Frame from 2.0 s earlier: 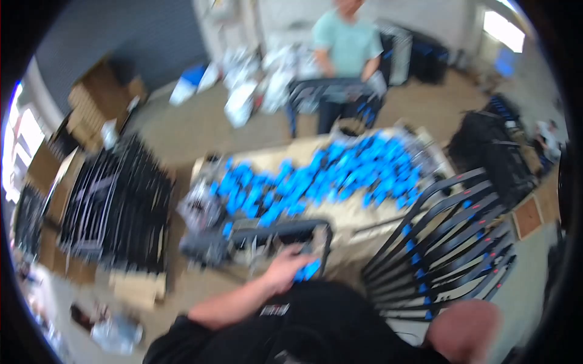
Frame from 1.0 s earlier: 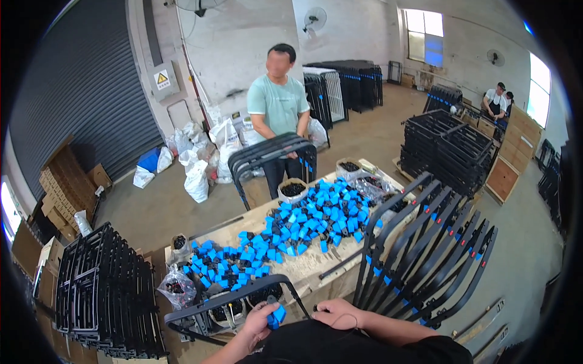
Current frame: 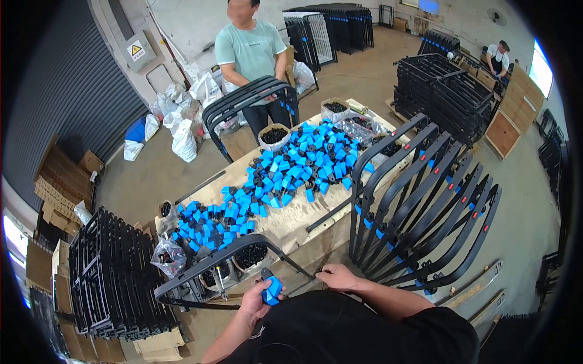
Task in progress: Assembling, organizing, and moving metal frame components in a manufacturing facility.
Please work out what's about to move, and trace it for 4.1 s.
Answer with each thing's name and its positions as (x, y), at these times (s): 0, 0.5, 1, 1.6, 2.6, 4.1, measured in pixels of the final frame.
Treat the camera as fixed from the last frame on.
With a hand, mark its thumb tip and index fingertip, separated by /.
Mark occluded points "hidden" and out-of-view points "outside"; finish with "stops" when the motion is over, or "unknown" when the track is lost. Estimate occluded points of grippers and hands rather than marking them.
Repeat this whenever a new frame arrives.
blue and black plastic latch: (273, 286) (246, 282) (256, 276) (268, 267) (277, 263) (290, 260)
blue and black plastic latch: (269, 296) (243, 294) (248, 252) stops
handful of black bolts and nuts: hidden hidden hidden (299, 274) (296, 268) (301, 255)
left hand: (269, 280)/(275, 278) (247, 279)/(247, 280) (247, 250)/(242, 251) (278, 280)/(276, 271) (288, 266)/(285, 261) (295, 264)/(295, 261)
right hand: (317, 275)/(322, 278) (327, 272)/(332, 283) (316, 287)/(322, 296) (305, 256)/(293, 265) (289, 253)/(287, 262) (292, 246)/(294, 251)

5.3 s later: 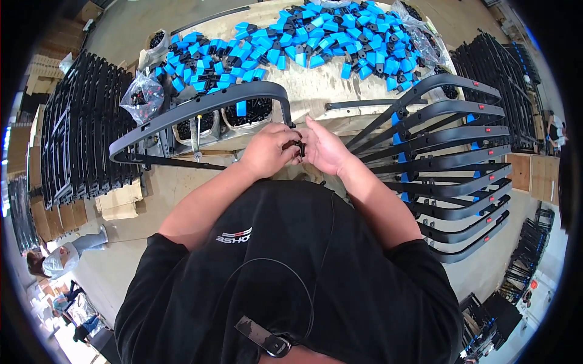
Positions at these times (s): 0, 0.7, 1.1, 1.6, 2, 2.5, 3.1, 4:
left hand: (294, 149)/(298, 138) (281, 128)/(281, 137) (281, 123)/(283, 137) (282, 124)/(283, 134) (282, 121)/(282, 134) (284, 127)/(281, 132) (277, 127)/(280, 135) (277, 122)/(275, 120)
right hand: (308, 118)/(287, 136) (294, 133)/(299, 133) stops

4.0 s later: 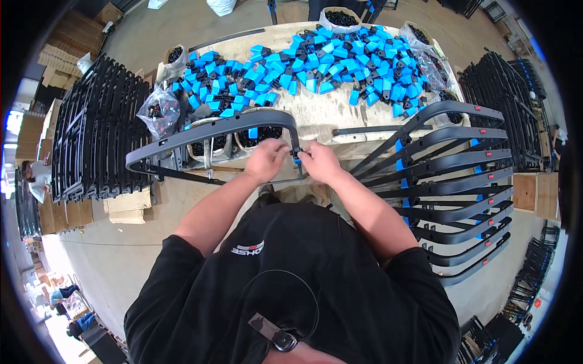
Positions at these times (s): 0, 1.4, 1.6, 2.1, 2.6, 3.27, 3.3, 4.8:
blue and black plastic latch: (253, 132) (185, 204) (184, 203) (181, 188) (179, 182) stops
left hand: (284, 146)/(283, 144) (176, 212)/(179, 202) (167, 208)/(170, 200) (162, 182)/(165, 181) (161, 179)/(165, 179) (158, 177)/(162, 176) (158, 177)/(163, 177) (165, 172)/(167, 181)
right hand: (302, 155)/(307, 154) (185, 193)/(175, 195) (185, 192)/(177, 194) (172, 195)/(181, 189) (169, 192)/(181, 183) stops

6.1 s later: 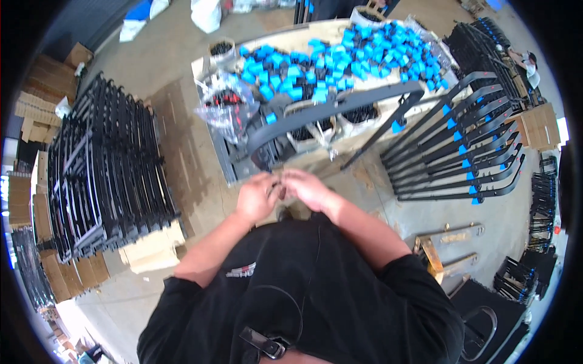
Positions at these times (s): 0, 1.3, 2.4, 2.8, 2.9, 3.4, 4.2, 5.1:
left hand: (279, 190)/(279, 183) (261, 178)/(253, 183) stops
right hand: (283, 178)/(277, 181) (267, 173)/(269, 174) (269, 177)/(269, 174) (267, 175)/(270, 178) (266, 173)/(270, 179) (264, 168)/(267, 177) (255, 162)/(259, 165) (261, 169)/(264, 170)

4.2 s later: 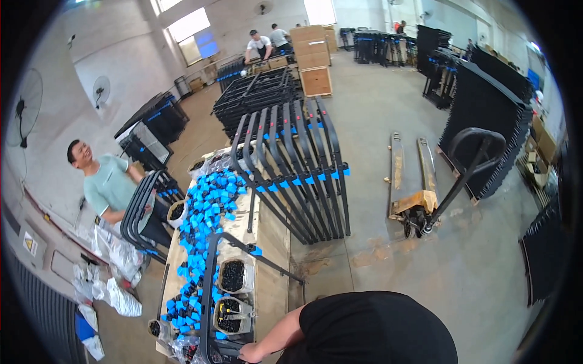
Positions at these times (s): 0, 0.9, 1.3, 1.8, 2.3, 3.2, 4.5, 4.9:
yellow T-handle hex key: (227, 315) (227, 315) (227, 315) (227, 315) (227, 315) (227, 315) (248, 338) outside
metal ratchet wrench: (239, 317) (239, 317) (239, 317) (239, 317) (239, 317) (239, 317) (259, 325) (263, 304)
left hand: outside outside (253, 363)/outside (252, 363)/outside outside outside (256, 350)/(254, 347) outside
right hand: (243, 360)/(248, 359) (247, 360)/(251, 358) (245, 358)/(256, 358) (248, 357)/(255, 358) (250, 359)/(256, 358) (246, 359)/(256, 359) (273, 326)/(274, 324) (271, 309)/(268, 306)

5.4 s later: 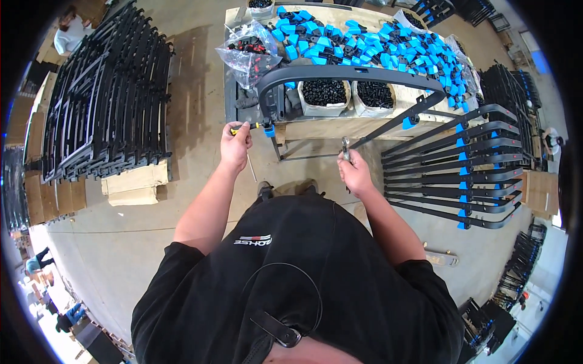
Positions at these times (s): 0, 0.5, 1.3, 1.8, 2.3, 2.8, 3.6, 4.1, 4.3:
metal ratchet wrench: (346, 155) (310, 160) (273, 156) (275, 156) (277, 155) (273, 159) (276, 155) (278, 150) (275, 147)
right hand: (339, 162)/(339, 162) (303, 162)/(306, 160) (272, 141)/(273, 144) (275, 138)/(280, 137) (268, 142)/(268, 146) (268, 144)/(271, 146) (268, 147)/(273, 148) (273, 151)/(273, 156) (275, 150)/(277, 152)

